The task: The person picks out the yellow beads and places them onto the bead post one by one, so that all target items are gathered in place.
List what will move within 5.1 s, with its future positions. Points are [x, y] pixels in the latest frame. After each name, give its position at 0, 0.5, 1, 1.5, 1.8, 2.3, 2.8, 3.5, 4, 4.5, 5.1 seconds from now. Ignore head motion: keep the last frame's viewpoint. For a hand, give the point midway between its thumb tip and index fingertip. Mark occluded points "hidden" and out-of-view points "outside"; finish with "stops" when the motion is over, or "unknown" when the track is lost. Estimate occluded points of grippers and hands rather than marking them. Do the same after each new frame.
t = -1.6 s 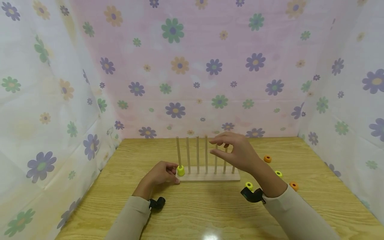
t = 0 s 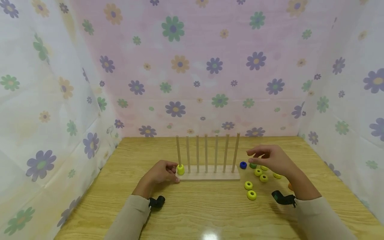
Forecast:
yellow bead: [264, 168] [264, 168] [264, 168] [264, 166] [264, 166] [265, 164] [265, 162] [263, 158] [261, 151] [259, 142] [253, 134]
right hand: [253, 157] [263, 159] [267, 161] [266, 165] [266, 167] [266, 165] [267, 163] [266, 158] [263, 151] [262, 143] [256, 135]

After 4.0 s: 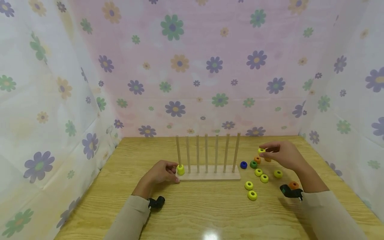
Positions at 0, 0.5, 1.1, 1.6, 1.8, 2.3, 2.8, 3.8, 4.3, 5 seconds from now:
yellow bead: [262, 151] [260, 142] [253, 134] [249, 129] [248, 128] [241, 125] [234, 124] [215, 127] [206, 128] [194, 129]
right hand: [264, 151] [262, 143] [257, 135] [254, 131] [253, 129] [245, 126] [238, 125] [220, 128] [210, 130] [199, 131]

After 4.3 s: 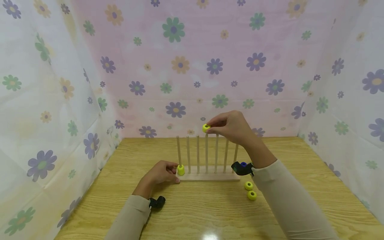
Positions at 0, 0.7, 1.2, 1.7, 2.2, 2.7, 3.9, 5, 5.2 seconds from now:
yellow bead: [206, 128] [195, 129] [187, 132] [182, 134] [179, 135] [178, 134] [178, 134] [177, 136] [181, 164]
right hand: [211, 130] [199, 131] [191, 133] [186, 136] [183, 137] stops

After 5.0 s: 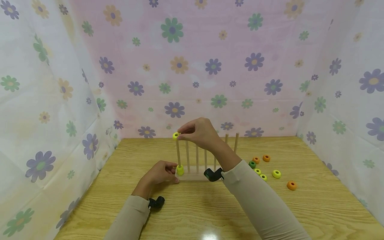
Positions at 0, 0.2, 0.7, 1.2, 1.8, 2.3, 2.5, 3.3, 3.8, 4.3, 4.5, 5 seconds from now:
yellow bead: [176, 136] [180, 164] stops
right hand: [181, 137] [180, 136] [180, 137] [182, 136] [191, 140] [203, 144] [206, 146] [226, 153] [239, 158] [258, 160] [264, 160] [270, 163]

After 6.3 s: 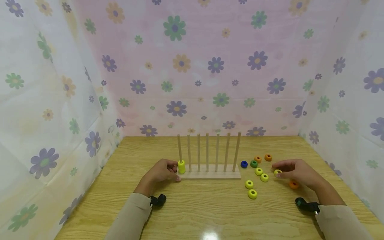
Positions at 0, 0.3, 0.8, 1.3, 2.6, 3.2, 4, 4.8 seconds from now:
yellow bead: [278, 173] [278, 173] [278, 173] [278, 173] [270, 166] [267, 161] [261, 156] [253, 151]
right hand: [279, 171] [279, 173] [278, 173] [279, 172] [273, 166] [270, 164] [266, 157] [257, 153]

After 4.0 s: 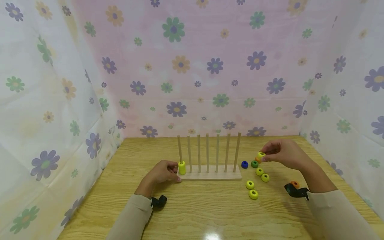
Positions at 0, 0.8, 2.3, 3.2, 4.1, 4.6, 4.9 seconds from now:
yellow bead: [261, 156] [253, 151] [235, 147] [225, 144] [211, 142] [203, 140] [199, 139]
right hand: [266, 157] [258, 153] [240, 150] [230, 147] [216, 144] [208, 142] [204, 142]

